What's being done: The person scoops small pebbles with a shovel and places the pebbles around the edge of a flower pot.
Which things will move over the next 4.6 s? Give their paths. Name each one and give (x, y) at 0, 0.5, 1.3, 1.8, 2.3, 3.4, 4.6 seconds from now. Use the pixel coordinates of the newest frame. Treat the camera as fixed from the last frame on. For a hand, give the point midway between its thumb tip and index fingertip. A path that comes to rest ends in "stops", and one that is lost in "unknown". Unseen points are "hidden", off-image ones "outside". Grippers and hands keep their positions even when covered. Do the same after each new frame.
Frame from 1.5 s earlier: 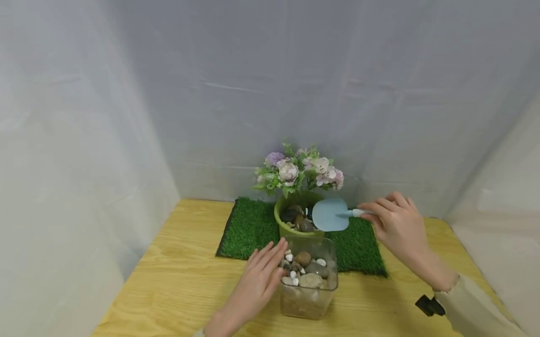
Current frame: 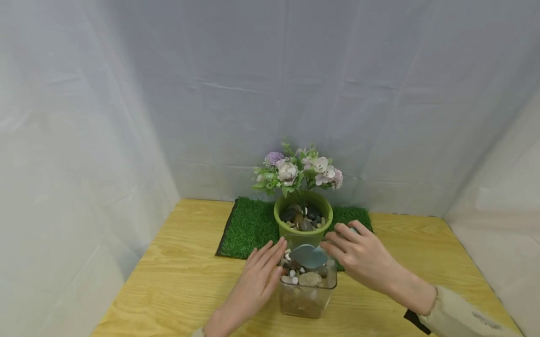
light blue garden shovel: (318, 254) (311, 257) (312, 255) (310, 259) (316, 258) (343, 212) (310, 250)
small white pebble: hidden hidden (289, 268) (285, 260) (288, 257) (316, 220) hidden
right hand: (319, 241) (307, 242) (317, 243) (319, 248) (328, 248) (350, 206) (313, 240)

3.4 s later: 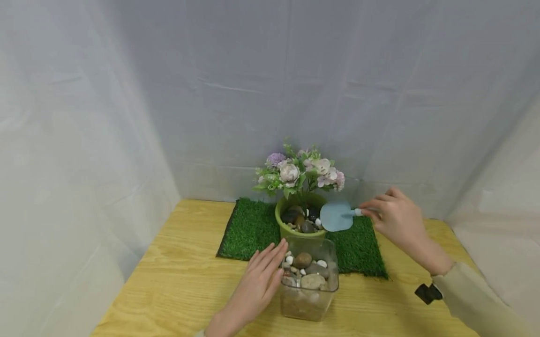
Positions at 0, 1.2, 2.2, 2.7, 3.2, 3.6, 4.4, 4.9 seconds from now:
light blue garden shovel: (345, 214) (311, 253) (309, 257) (312, 259) (309, 259) (313, 258) stops
right hand: (352, 208) (315, 242) (315, 244) (316, 243) (309, 241) (313, 243) (316, 250) (325, 252)

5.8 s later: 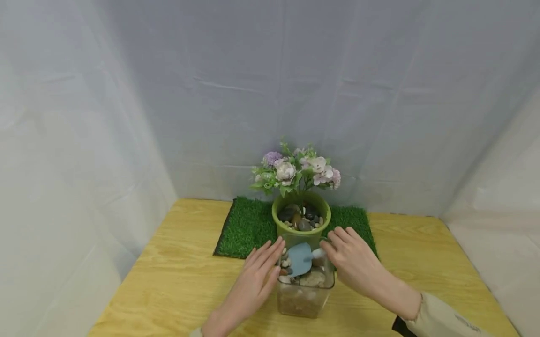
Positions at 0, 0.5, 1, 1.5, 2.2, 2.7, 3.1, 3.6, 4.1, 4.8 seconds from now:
light blue garden shovel: (308, 257) (308, 258) (314, 255) (323, 258) (322, 220) (308, 211) (301, 210) (323, 212) (350, 216) (340, 235)
scoop of reddish and mixed pebbles: hidden (285, 263) (287, 261) (297, 258) (296, 216) (288, 209) hidden hidden hidden hidden
right hand: (320, 246) (316, 250) (326, 245) (338, 252) (334, 220) (316, 210) (308, 212) (330, 211) (362, 214) (356, 227)

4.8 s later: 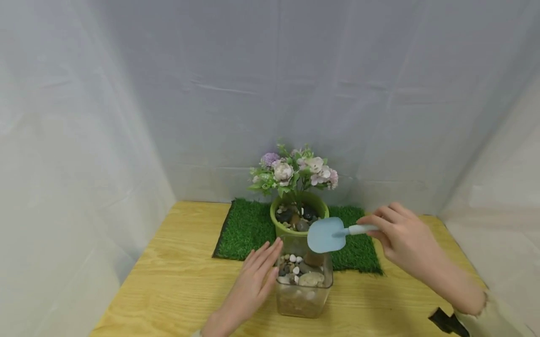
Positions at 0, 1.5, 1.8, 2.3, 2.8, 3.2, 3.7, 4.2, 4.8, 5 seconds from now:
light blue garden shovel: (337, 233) (306, 251) (296, 255) (301, 251) (305, 258) (304, 259) (306, 257) (308, 256) (303, 257) (307, 253)
right hand: (353, 225) (307, 233) (291, 236) (300, 232) (311, 243) (310, 249) (313, 247) (316, 245) (311, 249) (317, 244)

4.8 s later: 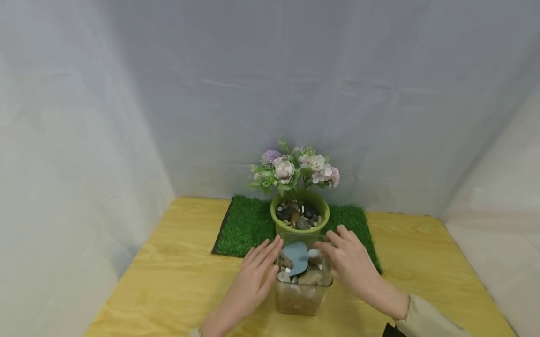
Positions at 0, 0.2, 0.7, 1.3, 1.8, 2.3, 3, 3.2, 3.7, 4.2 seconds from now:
light blue garden shovel: (303, 256) (307, 252) (316, 256) (331, 228) (330, 211) (343, 207) (343, 193) (345, 200) (333, 228) (307, 246)
scoop of brown and white pebbles: (286, 263) (287, 262) (292, 259) (308, 226) (309, 216) (327, 213) hidden hidden hidden hidden
right hand: (311, 247) (317, 243) (331, 249) (347, 226) (339, 207) (353, 203) (353, 191) (356, 197) (345, 219) (314, 236)

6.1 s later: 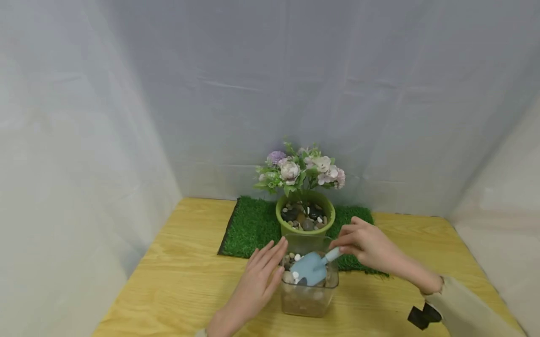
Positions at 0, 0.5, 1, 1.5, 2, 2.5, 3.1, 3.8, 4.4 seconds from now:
light blue garden shovel: (318, 265) (325, 254) (340, 228) (353, 201) (351, 197) (353, 213) (361, 231) (376, 260) (374, 272)
scoop of dark gray and white pebbles: (300, 279) (304, 266) (317, 233) (334, 207) hidden hidden hidden hidden hidden
right hand: (325, 247) (339, 241) (355, 221) (362, 196) (358, 193) (366, 213) (371, 241) (383, 275) (366, 290)

